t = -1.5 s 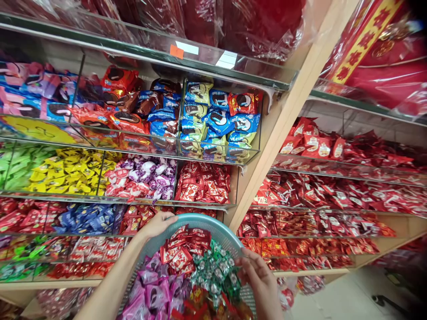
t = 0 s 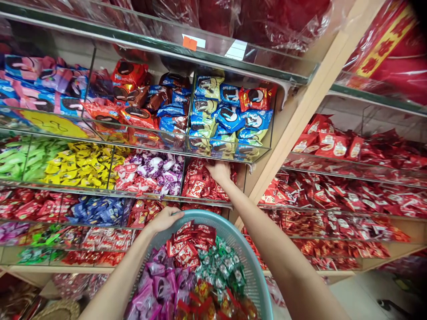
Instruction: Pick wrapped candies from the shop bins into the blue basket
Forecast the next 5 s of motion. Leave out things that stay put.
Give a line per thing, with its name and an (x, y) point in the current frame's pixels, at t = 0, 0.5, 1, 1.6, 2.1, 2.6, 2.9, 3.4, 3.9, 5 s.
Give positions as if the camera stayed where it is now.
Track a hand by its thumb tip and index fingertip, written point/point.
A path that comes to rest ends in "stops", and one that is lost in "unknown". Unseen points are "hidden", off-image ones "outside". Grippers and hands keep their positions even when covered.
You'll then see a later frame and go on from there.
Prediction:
blue plastic basket of candies: (197, 278) (195, 287) (193, 288) (197, 277) (196, 272) (194, 263) (196, 262) (196, 270) (195, 280) (192, 290)
red wrapped candy: hidden (212, 211) (211, 229) hidden hidden hidden hidden hidden hidden hidden
red wrapped candy: hidden hidden hidden hidden hidden hidden hidden (213, 180) (223, 218) (212, 247)
right hand: (206, 163)/(212, 157) (210, 219)/(212, 199) (212, 238)/(209, 220) (205, 230)/(200, 220) (202, 174)/(200, 171) (195, 159)/(196, 150) (198, 155)/(195, 147) (214, 189)/(207, 182) (227, 209)/(226, 209) (214, 253)/(213, 243)

